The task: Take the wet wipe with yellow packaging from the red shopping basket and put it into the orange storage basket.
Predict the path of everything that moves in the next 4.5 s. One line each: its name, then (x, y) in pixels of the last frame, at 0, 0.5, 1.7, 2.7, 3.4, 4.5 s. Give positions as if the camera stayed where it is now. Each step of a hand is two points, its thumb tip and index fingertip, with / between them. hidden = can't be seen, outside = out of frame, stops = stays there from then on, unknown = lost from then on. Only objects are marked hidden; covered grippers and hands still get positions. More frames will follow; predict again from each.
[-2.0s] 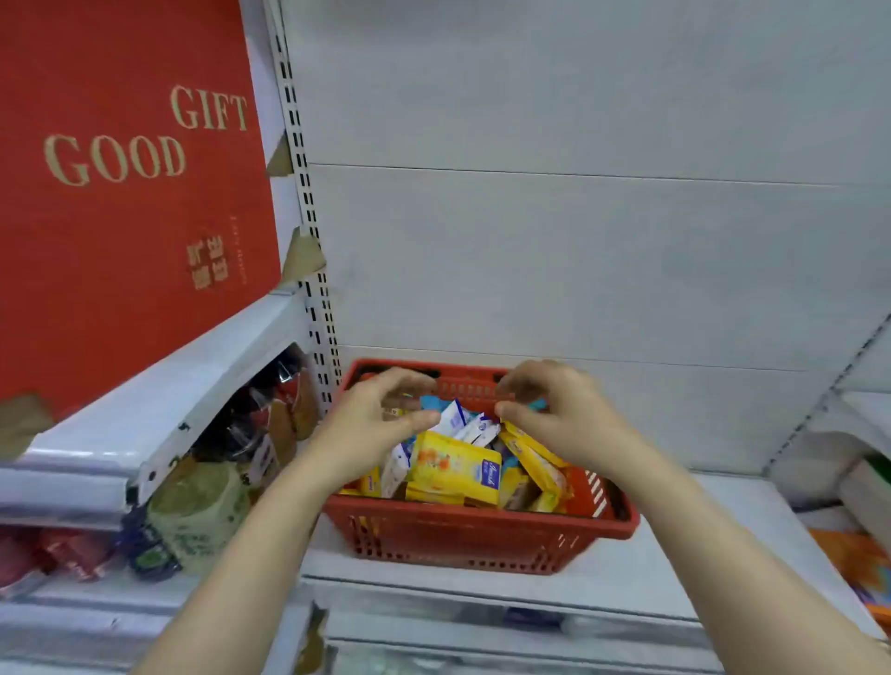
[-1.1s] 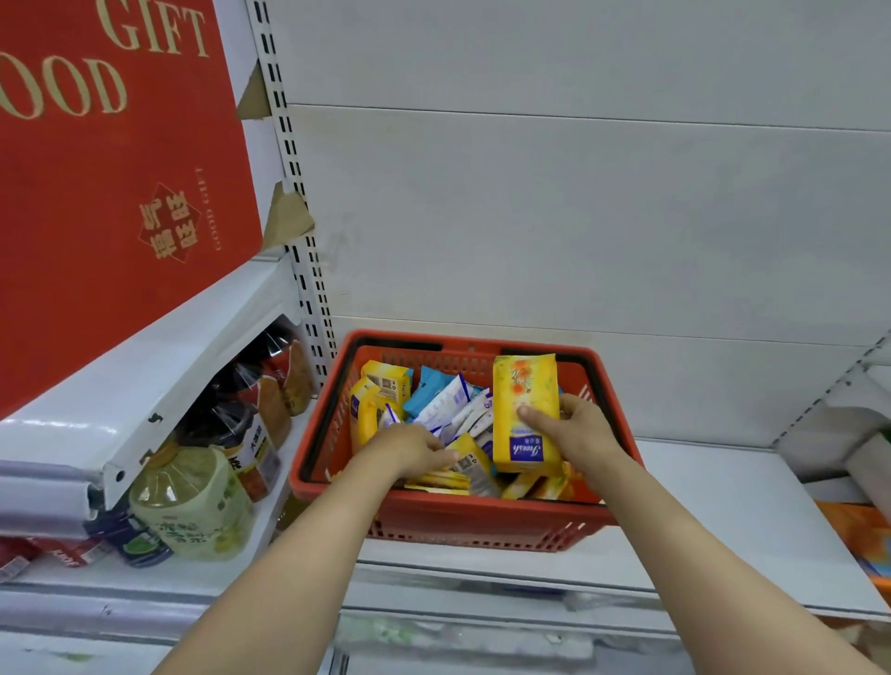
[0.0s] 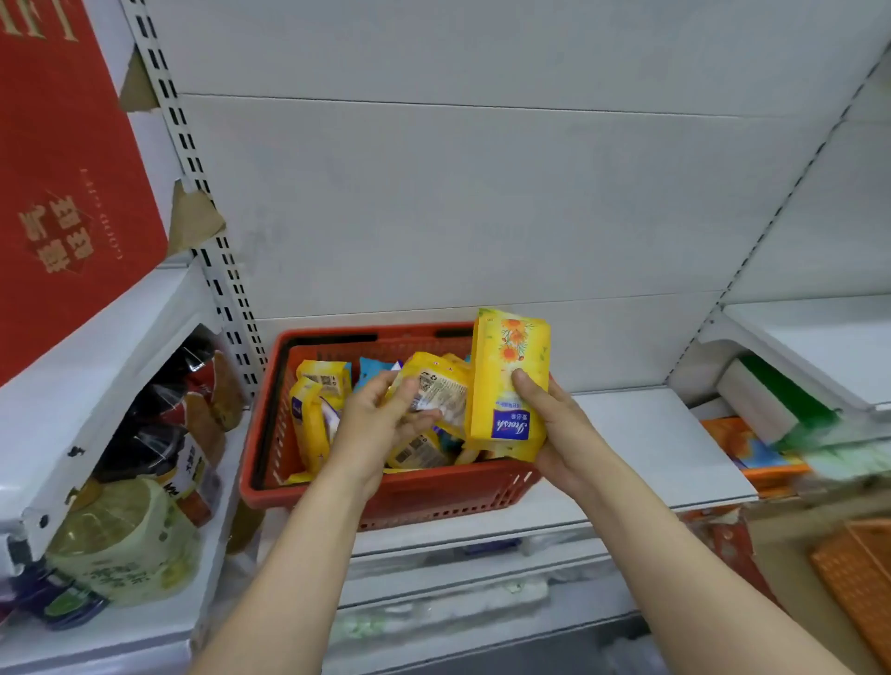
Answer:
yellow wet wipe pack: (508, 383) (745, 474) outside outside (863, 571) (861, 567)
yellow wet wipe pack: (433, 394) (680, 480) outside outside (878, 568) outside
left hand: (415, 382)/(415, 376) (654, 482)/(632, 433) outside (861, 549)/(840, 548) (842, 580)/(832, 577) outside/(860, 573)
right hand: (513, 376)/(499, 371) (750, 468)/(710, 453) outside outside (869, 565)/(868, 543) outside

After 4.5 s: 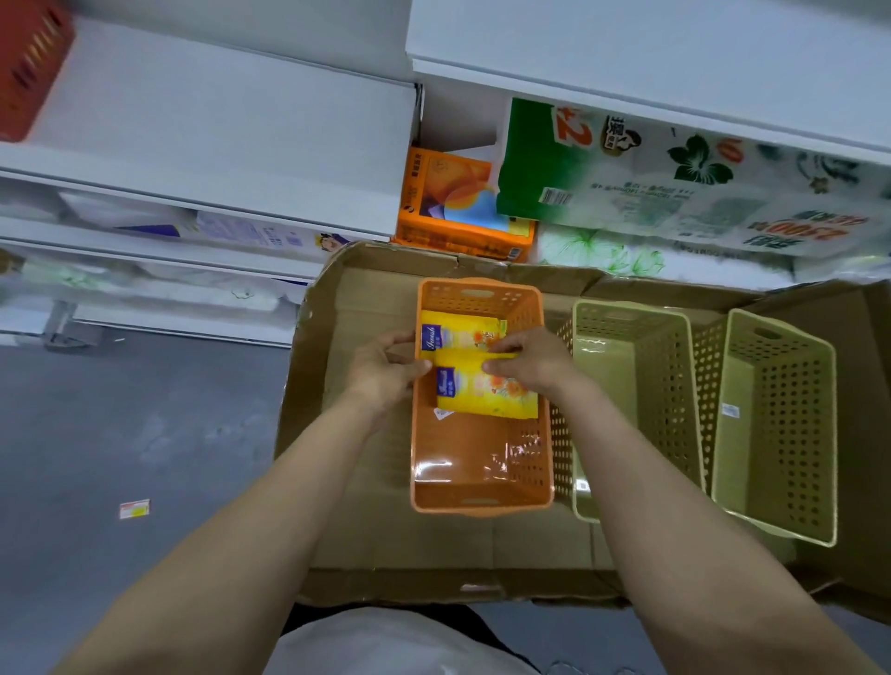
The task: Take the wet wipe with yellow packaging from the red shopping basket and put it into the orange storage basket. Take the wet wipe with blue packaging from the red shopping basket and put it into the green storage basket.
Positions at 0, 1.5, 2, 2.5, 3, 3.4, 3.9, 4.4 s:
yellow wet wipe pack: (484, 385) (443, 396) (461, 396) stops
left hand: (430, 363)/(415, 334) (413, 361)/(402, 339) (171, 296)/(171, 241) outside outside outside outside outside
right hand: (481, 364)/(490, 349) (442, 381)/(459, 340) (378, 273)/(401, 225) outside outside outside outside outside

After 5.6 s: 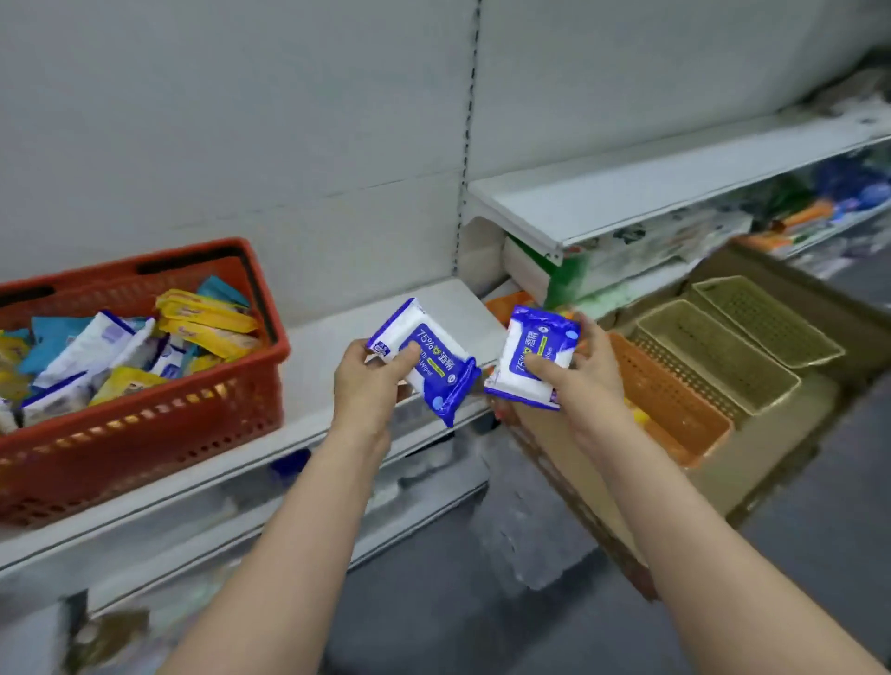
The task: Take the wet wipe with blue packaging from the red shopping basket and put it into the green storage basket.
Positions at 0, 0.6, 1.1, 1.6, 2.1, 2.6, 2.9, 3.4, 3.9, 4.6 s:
blue and white wet wipe pack: (535, 358) (863, 424) (849, 358) (722, 321) (661, 350) (668, 342) stops
blue and white wet wipe pack: (425, 359) (746, 394) (775, 335) (693, 321) (658, 345) (676, 348) (687, 337) (683, 375) (678, 385) (685, 380)
left hand: (414, 350)/(397, 343) (747, 402)/(707, 358) (769, 333)/(745, 322) (690, 319)/(658, 322) (654, 344)/(628, 352) (672, 346)/(650, 350) (681, 340)/(651, 341) (677, 355)/(663, 347) (678, 354)/(662, 349) (682, 355)/(658, 352)
right hand: (523, 365)/(565, 320) (863, 421)/(883, 403) (855, 359)/(869, 347) (723, 318)/(724, 318) (667, 346)/(664, 345) (667, 339)/(656, 342) (689, 328)/(680, 326) (684, 360)/(674, 357) (688, 382)/(665, 362) (681, 365)/(661, 353)

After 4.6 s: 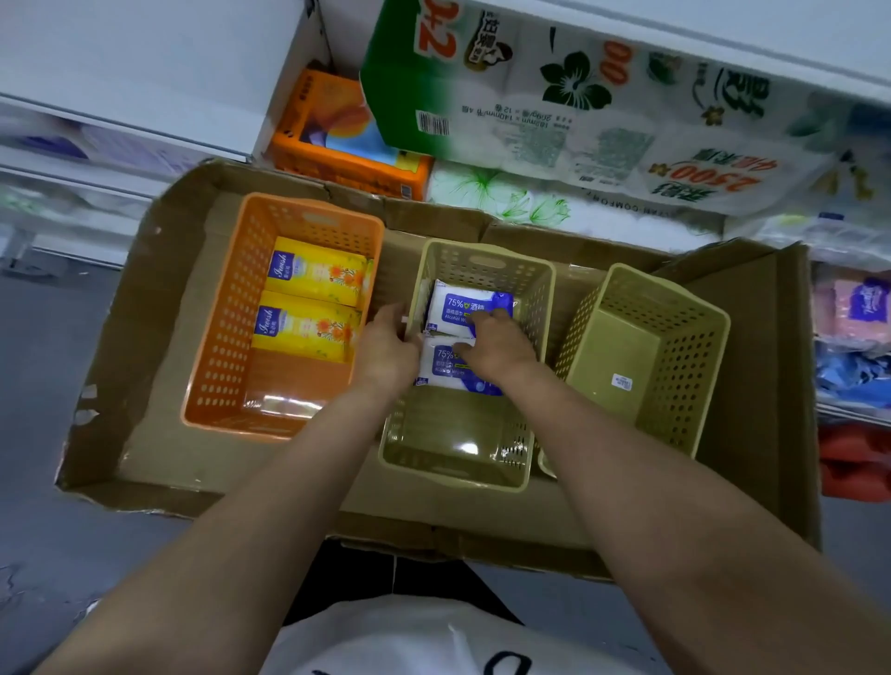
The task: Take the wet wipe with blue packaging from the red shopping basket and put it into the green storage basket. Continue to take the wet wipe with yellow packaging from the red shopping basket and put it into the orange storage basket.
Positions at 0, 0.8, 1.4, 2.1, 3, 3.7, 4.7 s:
left hand: (420, 325)/(409, 299) outside outside outside outside outside outside
right hand: (455, 344)/(470, 313) (77, 340)/(101, 257) outside outside outside outside outside

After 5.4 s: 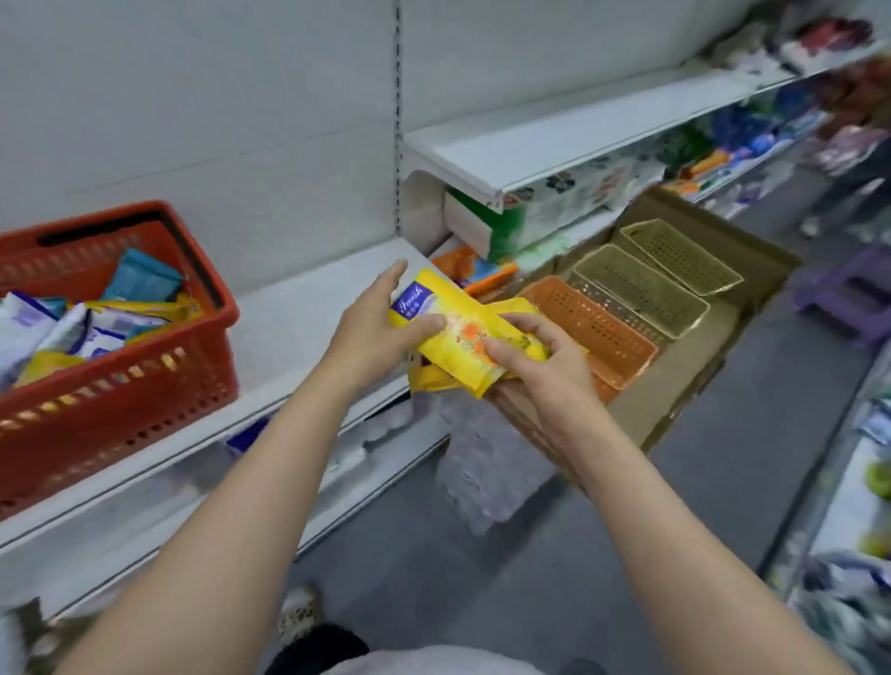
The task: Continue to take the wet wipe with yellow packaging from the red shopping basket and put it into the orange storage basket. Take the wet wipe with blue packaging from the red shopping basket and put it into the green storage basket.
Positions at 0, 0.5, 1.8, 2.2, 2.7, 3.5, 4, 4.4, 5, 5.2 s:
yellow wet wipe pack: (510, 331) (674, 313) (590, 383) stops
yellow wet wipe pack: (457, 331) (581, 306) (564, 325) (574, 306) (544, 313) (533, 323) (543, 316) stops
left hand: (442, 321)/(405, 263) (560, 298)/(545, 304) (551, 329)/(534, 339) (558, 313)/(545, 321) (544, 332)/(528, 326) (554, 337)/(524, 331) (553, 330)/(524, 334) (525, 279)/(497, 261) (335, 404)/(299, 377) (239, 404)/(202, 380)
right hand: (481, 347)/(495, 325) (681, 317)/(728, 279) (601, 376)/(585, 358) (569, 292)/(565, 292) (541, 308)/(536, 294) (540, 336)/(523, 315) (545, 316)/(533, 306) (546, 241)/(529, 224) (424, 313)/(400, 278) (329, 314)/(302, 282)

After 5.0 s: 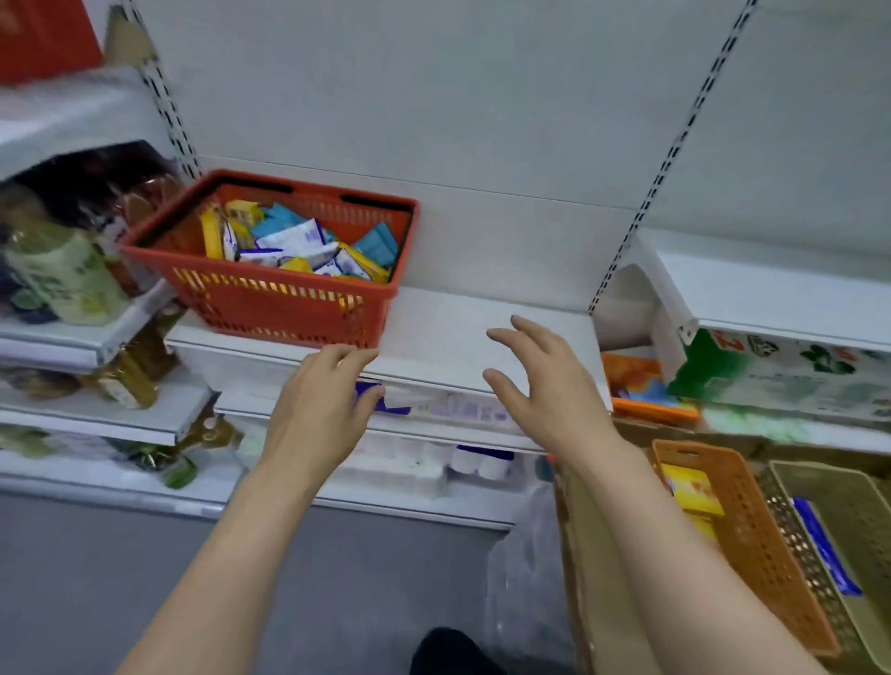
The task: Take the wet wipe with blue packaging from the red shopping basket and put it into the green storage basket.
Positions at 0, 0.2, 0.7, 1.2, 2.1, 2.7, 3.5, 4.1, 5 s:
blue and white wet wipe pack: (294, 237) (294, 237) (294, 237) (290, 235) (293, 190) (288, 232) (610, 512) (877, 599) outside
blue and white wet wipe pack: hidden hidden (305, 223) (307, 252) (288, 176) (294, 192) (759, 645) outside outside
left hand: (376, 388)/(371, 353) (331, 346)/(327, 317) (275, 223)/(268, 208) (287, 223)/(284, 221) (291, 187)/(281, 185) (292, 190)/(323, 216) (625, 510)/(626, 482) outside/(866, 538) outside
right hand: (489, 370)/(493, 332) (426, 326)/(428, 293) (340, 218)/(343, 202) (321, 255)/(324, 254) (289, 187)/(302, 205) (304, 205)/(334, 200) (765, 637)/(839, 654) outside outside

